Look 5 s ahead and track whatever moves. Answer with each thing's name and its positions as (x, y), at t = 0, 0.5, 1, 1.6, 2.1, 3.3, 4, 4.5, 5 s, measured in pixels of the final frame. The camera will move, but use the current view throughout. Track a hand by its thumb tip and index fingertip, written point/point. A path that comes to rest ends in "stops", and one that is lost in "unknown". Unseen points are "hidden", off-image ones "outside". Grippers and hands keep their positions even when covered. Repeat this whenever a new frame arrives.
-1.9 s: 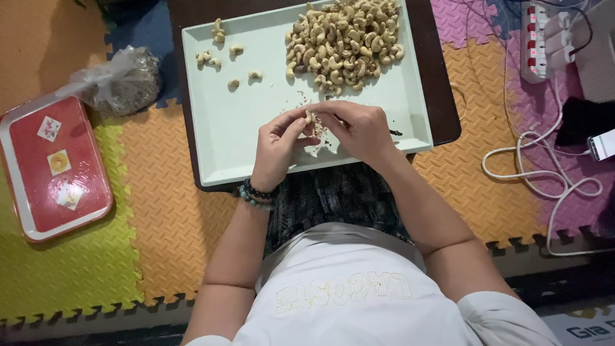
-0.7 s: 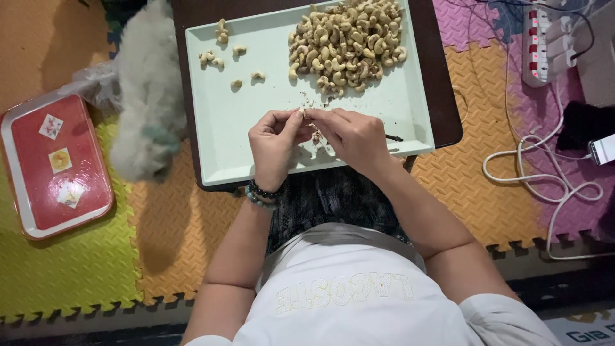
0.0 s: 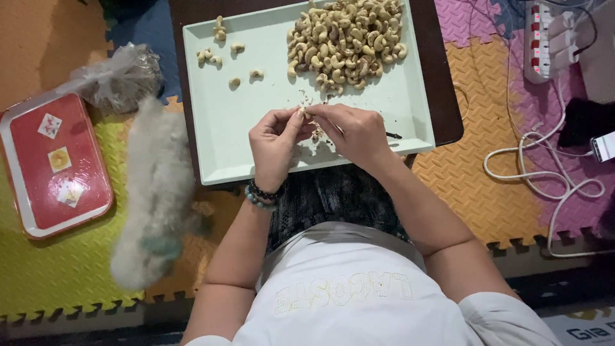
small black-handled knife: (353, 125) (354, 126) (353, 123) (362, 121) (378, 119) (356, 122) stops
left hand: (300, 112)/(301, 111) (301, 113)/(302, 112) (298, 110)/(306, 116) (311, 117)/(315, 122) (259, 69)/(258, 76) (312, 109)/(309, 90) (312, 115)/(308, 97) stops
right hand: (317, 115)/(310, 110) (320, 112)/(313, 108) (323, 110)/(315, 99) (324, 116)/(316, 108) (343, 107)/(336, 101) (326, 108)/(318, 93) (325, 111)/(315, 101) (324, 111)/(316, 104) (328, 107)/(318, 99)

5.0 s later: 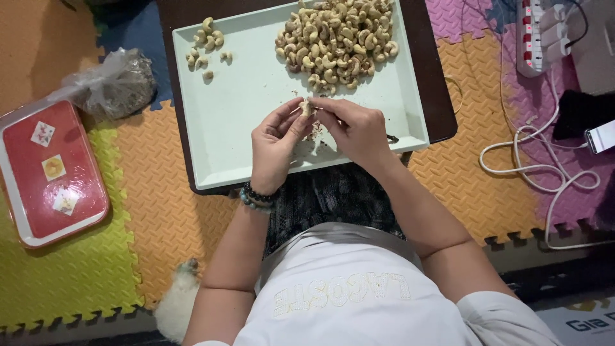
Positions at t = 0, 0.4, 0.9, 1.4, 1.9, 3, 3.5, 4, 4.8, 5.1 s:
cashew nut: (306, 108) (305, 109) (305, 108) (298, 111) (262, 75) (229, 29) stops
left hand: (305, 116)/(300, 99) (305, 116)/(301, 100) (306, 117)/(300, 99) (284, 104)/(296, 108) (254, 68)/(259, 77) (310, 121)/(299, 105) (309, 123)/(296, 107) (311, 124)/(298, 108) stops
right hand: (321, 109)/(310, 101) (319, 111)/(309, 104) (318, 114)/(308, 109) (321, 109)/(311, 99) (319, 121)/(311, 115) (313, 112)/(306, 102) (312, 114)/(302, 108) stops

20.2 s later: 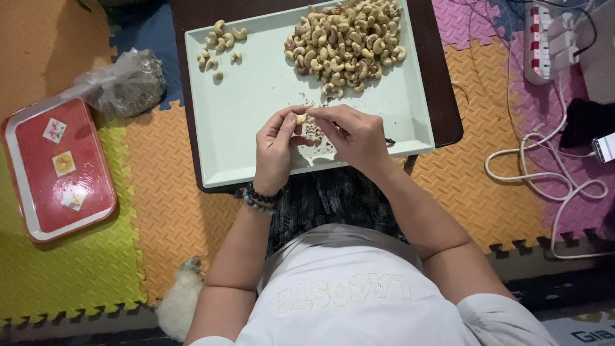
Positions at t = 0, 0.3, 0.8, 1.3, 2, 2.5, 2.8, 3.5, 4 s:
small black-handled knife: (349, 128) (349, 129) (349, 130) (348, 131) (349, 126) (386, 128) (385, 126) (386, 127) (355, 130)
cashew nut: (302, 118) (300, 119) (298, 120) (299, 119) (302, 115) (282, 100) (271, 89) (242, 60) (242, 60)
cashew nut: hidden hidden hidden hidden hidden hidden hidden (324, 96) (315, 120)
left hand: (293, 114)/(305, 108) (292, 114)/(306, 108) (293, 113)/(309, 108) (292, 114)/(308, 109) (292, 111)/(301, 106) (273, 87)/(274, 96) (243, 61)/(238, 54) (323, 102)/(324, 90) (319, 127)/(314, 108)
right hand: (317, 115)/(309, 112) (315, 116)/(306, 113) (313, 123)/(305, 121) (314, 122)/(305, 120) (319, 113)/(309, 107) (351, 112)/(345, 107) (352, 114)/(345, 104) (349, 111)/(349, 106) (322, 118)/(314, 108)

